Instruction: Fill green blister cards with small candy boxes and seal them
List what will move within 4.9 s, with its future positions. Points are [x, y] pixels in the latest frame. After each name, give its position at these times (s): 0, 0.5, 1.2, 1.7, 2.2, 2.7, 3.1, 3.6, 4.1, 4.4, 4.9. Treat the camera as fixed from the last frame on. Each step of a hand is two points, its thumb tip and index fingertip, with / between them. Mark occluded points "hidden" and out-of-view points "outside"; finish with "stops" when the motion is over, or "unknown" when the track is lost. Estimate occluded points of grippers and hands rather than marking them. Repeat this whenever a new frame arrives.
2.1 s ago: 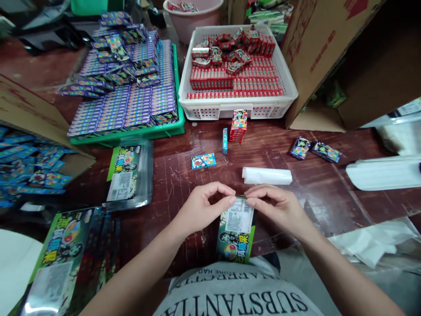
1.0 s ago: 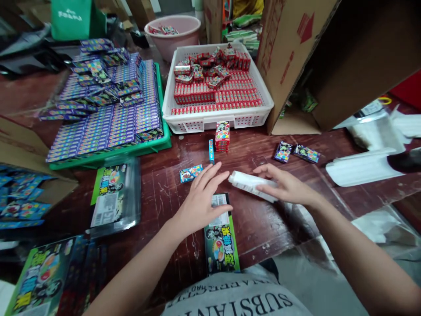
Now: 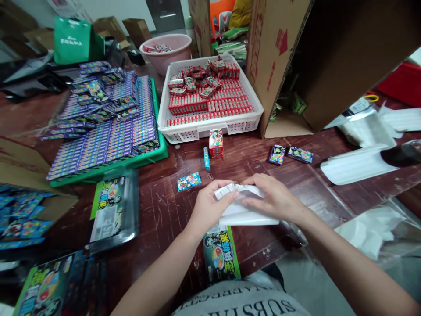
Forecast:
green blister card pack: [220, 251] [220, 251] [220, 251] [215, 250] [216, 253] [206, 202] [224, 241] [223, 252] [225, 257] [227, 258] [227, 274]
curled white sticker sheet: [245, 205] [245, 201] [241, 185] [233, 182] stops
left hand: [239, 194]/[233, 184] [234, 187]/[231, 187] [230, 185]/[222, 172] [207, 217]/[211, 210] [212, 222]/[210, 207] [179, 213]/[163, 199] [212, 231]/[205, 210] [210, 223]/[209, 214] [216, 221]/[217, 222] [219, 233]/[218, 227] [220, 242]/[220, 234]
right hand: [245, 201]/[242, 189] [248, 187]/[249, 193] [264, 166]/[269, 149] [212, 213]/[206, 188] [217, 215]/[201, 195] [242, 212]/[261, 183] [236, 216]/[250, 186] [234, 221]/[246, 187] [232, 218]/[238, 180] [245, 224]/[238, 204] [231, 237]/[228, 226]

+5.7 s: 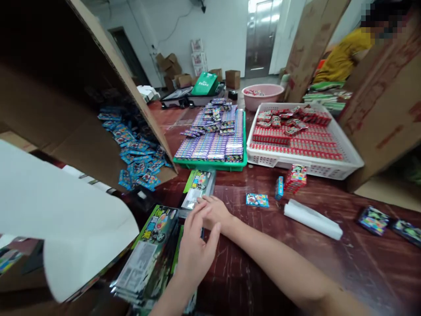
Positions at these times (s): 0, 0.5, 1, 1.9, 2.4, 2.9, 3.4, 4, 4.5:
green blister card pack: [197, 188] [208, 190] [208, 189] [260, 245] [260, 243] [251, 246] [245, 236] stops
blue candy box: [257, 200] [257, 200] [257, 200] [257, 200] [257, 200] [257, 200] [252, 203] [281, 235] [307, 262]
purple candy box: hidden hidden hidden hidden hidden hidden hidden [272, 204] [288, 249]
left hand: [213, 225]/[210, 209] [209, 213]/[206, 204] [215, 194]/[207, 180] [267, 242]/[279, 224] [266, 242]/[264, 236] [243, 233]/[238, 219] [239, 169]/[240, 160] [276, 197]/[277, 181] [296, 242]/[297, 232]
right hand: [195, 217]/[195, 209] [209, 221]/[209, 211] [212, 219]/[211, 211] [272, 231]/[274, 217] [284, 232]/[277, 222] [258, 225]/[259, 225] [255, 210]/[251, 195] [291, 250]/[284, 222] [325, 280]/[312, 245]

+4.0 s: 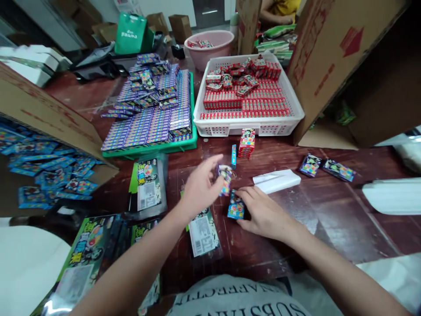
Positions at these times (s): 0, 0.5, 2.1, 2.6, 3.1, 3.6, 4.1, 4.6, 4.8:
green blister card pack: [201, 226] [201, 226] [201, 226] [201, 226] [201, 226] [201, 226] [201, 226] [201, 223] [202, 243]
blue candy box: [236, 205] [263, 219] hidden hidden [226, 215] [226, 215] [226, 215] [226, 215] [231, 216]
purple candy box: [224, 179] [245, 214] [237, 219] [237, 219] [237, 219] [237, 219] [237, 219] [246, 218] [244, 225]
green candy box: hidden hidden hidden [324, 112] [324, 149] [325, 214] [313, 242] [307, 230] [304, 225]
red candy box: [248, 137] [248, 137] [248, 137] [248, 137] [248, 137] [258, 138] [283, 228] [264, 237] hidden
left hand: [220, 175]/[221, 157] [245, 210]/[247, 199] [234, 203]/[247, 180] [248, 95]/[237, 95] [267, 103]/[248, 90] [258, 155]/[267, 128] [252, 256]/[273, 207] [195, 231]/[223, 223] [199, 260]/[221, 227]
right hand: [241, 219]/[234, 195] [269, 232]/[259, 208] [313, 123]/[326, 97] [318, 114]/[318, 108] unknown

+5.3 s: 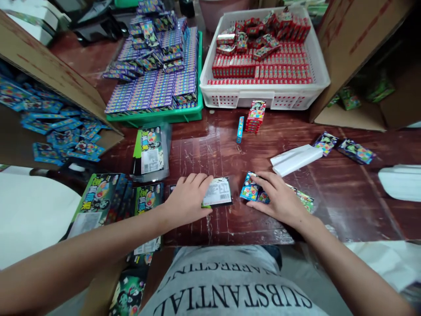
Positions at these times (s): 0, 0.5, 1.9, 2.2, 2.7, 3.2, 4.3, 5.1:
green blister card pack: [203, 192] [211, 190] [234, 193] [235, 194] [239, 194] [251, 200] [241, 203] [257, 197]
blue candy box: [250, 188] [250, 204] hidden hidden hidden hidden hidden hidden
purple candy box: [263, 196] [265, 205] [254, 200] [256, 201] hidden hidden hidden hidden
green candy box: [304, 201] [304, 201] [302, 208] [300, 208] [284, 204] [278, 204] hidden hidden
red candy box: hidden hidden [284, 194] [284, 200] [274, 199] hidden hidden hidden
left hand: [208, 207]/[211, 178] [215, 209]/[223, 178] [231, 211]/[242, 182] [233, 212]/[243, 182] [239, 212]/[247, 182] [244, 218]/[253, 187] [233, 174]/[233, 162] [255, 181]/[252, 178]
right hand: [252, 204]/[252, 177] [260, 223]/[247, 194] [288, 223]/[285, 192] [286, 216]/[281, 202] [270, 218]/[266, 197] [282, 223]/[274, 190] [257, 185]/[255, 177] [276, 182]/[268, 182]

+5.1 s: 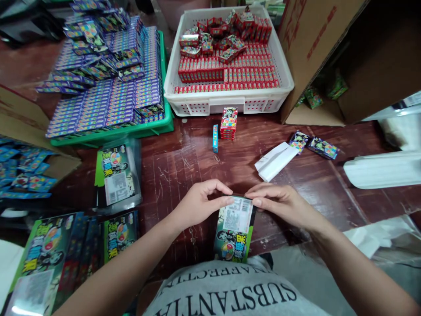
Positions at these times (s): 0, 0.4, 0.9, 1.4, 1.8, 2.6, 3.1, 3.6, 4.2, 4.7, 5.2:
curled white sticker sheet: [276, 162] [268, 170] [272, 165] [275, 163] stops
green blister card pack: [234, 228] [254, 227] [253, 220] [248, 220] [243, 224] [228, 197] [247, 244] [241, 256] [237, 259] stops
left hand: [234, 201]/[232, 196] [262, 199]/[264, 198] [259, 193]/[262, 192] [247, 197]/[249, 191] [243, 198]/[244, 192] [211, 207]/[200, 189] [234, 218]/[229, 199] [239, 217]/[236, 216] [237, 230]/[236, 222] [236, 231]/[237, 221] [238, 225]/[240, 222]
right hand: [255, 201]/[247, 200] [261, 163]/[255, 163] [274, 152]/[273, 154] [261, 191]/[251, 177] [258, 193]/[253, 179] [265, 199]/[288, 181] [261, 216]/[277, 184] [260, 225]/[271, 188] [264, 225]/[270, 190] [262, 225]/[270, 180] [259, 236]/[262, 239]

